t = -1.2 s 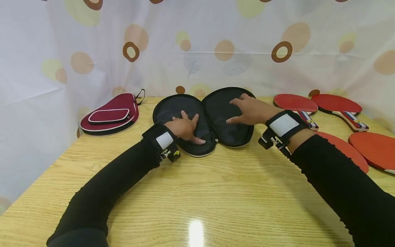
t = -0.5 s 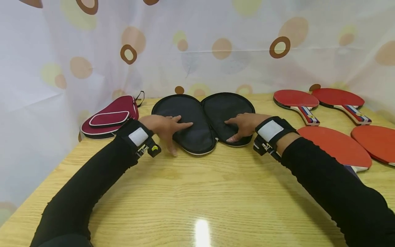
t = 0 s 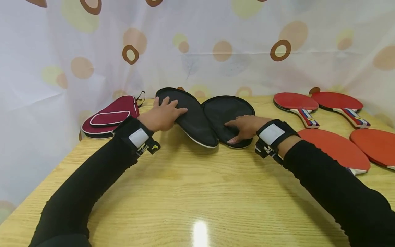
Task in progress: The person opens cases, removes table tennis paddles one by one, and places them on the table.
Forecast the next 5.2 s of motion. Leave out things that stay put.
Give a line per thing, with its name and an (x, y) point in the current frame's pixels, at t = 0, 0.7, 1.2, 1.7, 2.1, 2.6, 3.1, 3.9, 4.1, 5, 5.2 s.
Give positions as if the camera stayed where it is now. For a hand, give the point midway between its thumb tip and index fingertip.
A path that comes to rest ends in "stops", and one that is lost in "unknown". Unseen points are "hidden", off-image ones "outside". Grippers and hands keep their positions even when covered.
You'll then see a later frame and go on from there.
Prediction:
black paddle case with white piping: (209, 120) (217, 117) (221, 116) (224, 116) (225, 123) (226, 123) (224, 123) (221, 122) (220, 122) (217, 121) (217, 120)
left hand: (187, 117) (213, 97) (228, 104) (238, 123) (245, 131) (230, 133) (214, 129) (213, 136) (213, 136) (219, 137) (220, 137)
right hand: (230, 133) (233, 136) (237, 139) (238, 139) (256, 129) (231, 146) (234, 154) (236, 148) (232, 147) (245, 138) (241, 138)

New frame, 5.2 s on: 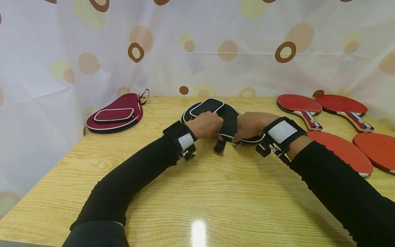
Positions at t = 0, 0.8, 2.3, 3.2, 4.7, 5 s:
left hand: (222, 137) (218, 138) (203, 138) (210, 142) (213, 146) (216, 146)
right hand: (243, 138) (243, 141) (243, 133) (227, 139) (231, 145) (229, 145)

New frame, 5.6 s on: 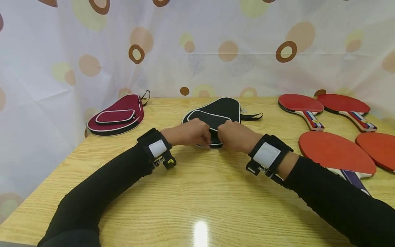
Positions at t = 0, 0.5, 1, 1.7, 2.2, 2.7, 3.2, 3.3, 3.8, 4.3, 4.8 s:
black paddle case with white piping: (214, 121) (214, 122) (213, 122) (214, 121) (214, 120) (216, 118) (216, 115) (216, 115) (215, 112) (215, 112) (209, 112)
left hand: (213, 146) (207, 146) (202, 144) (207, 146) (213, 148) (216, 144) (215, 139) (215, 138) (215, 135) (220, 136) (210, 135)
right hand: (228, 144) (235, 146) (239, 144) (234, 146) (236, 146) (237, 142) (236, 137) (236, 135) (235, 134) (230, 125) (230, 121)

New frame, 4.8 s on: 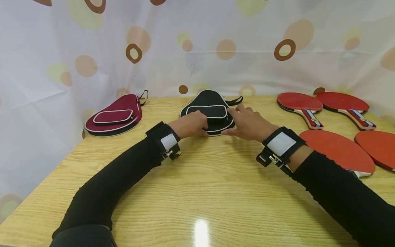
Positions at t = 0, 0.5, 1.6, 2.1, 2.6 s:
black paddle case with white piping: (207, 112) (200, 112) (186, 112) (180, 112) (176, 112)
left hand: (208, 135) (199, 133) (188, 132) (183, 132) (179, 131)

